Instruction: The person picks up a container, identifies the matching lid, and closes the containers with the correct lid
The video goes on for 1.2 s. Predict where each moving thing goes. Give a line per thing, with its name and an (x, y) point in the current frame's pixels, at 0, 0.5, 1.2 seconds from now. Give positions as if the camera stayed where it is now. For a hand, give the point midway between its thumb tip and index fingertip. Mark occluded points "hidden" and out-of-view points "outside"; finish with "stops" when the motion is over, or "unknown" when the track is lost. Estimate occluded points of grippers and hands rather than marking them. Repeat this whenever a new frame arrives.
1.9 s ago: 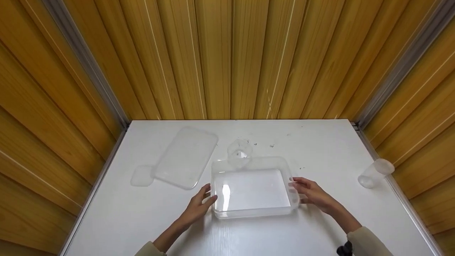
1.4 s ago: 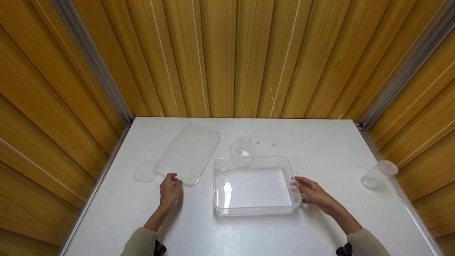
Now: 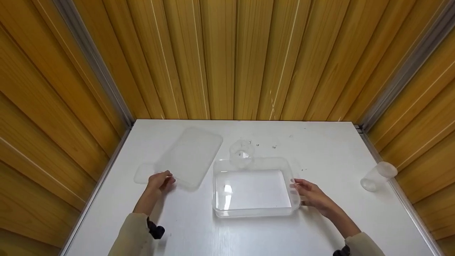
large translucent rectangular lid: (189, 157) (187, 156) (190, 127)
left hand: (175, 179) (173, 170) (176, 154)

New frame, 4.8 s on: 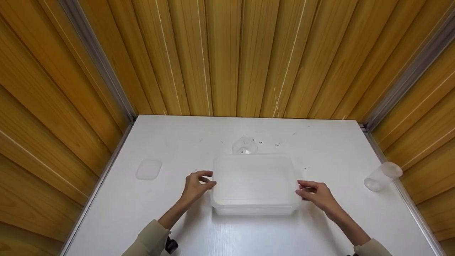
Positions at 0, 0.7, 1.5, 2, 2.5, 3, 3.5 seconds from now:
left hand: (218, 181) (218, 181) (219, 182) (229, 179) (233, 183) (227, 178) (223, 188)
right hand: (301, 189) (301, 193) (300, 195) (290, 175) (281, 181) (287, 180) (299, 190)

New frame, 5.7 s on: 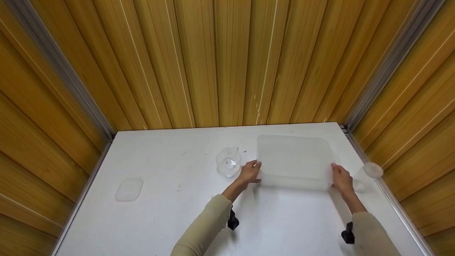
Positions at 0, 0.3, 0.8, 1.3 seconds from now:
large clear rectangular container: (295, 168) (297, 161) (297, 156) hidden
large translucent rectangular lid: (296, 157) (297, 151) (297, 147) hidden
left hand: (263, 164) (265, 158) (266, 155) unknown
right hand: (338, 166) (339, 160) (339, 156) unknown

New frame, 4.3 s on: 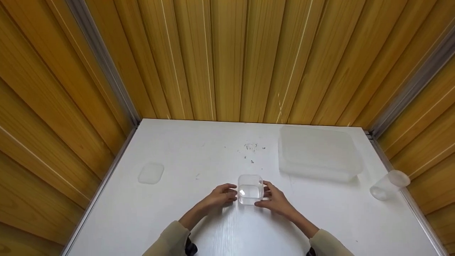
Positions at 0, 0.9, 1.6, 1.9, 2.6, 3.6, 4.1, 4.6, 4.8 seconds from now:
small translucent square lid: (151, 173) (151, 173) (152, 173) (154, 172) (173, 153) (252, 171) (255, 169) (254, 182) (254, 183)
left hand: (240, 194) (138, 165) (139, 178) (141, 180) (169, 158) (250, 178) (251, 176) (246, 185) (246, 187)
right hand: (261, 196) (261, 194) (264, 195) (265, 195) (276, 196) (270, 173) (272, 174) (271, 181) (270, 183)

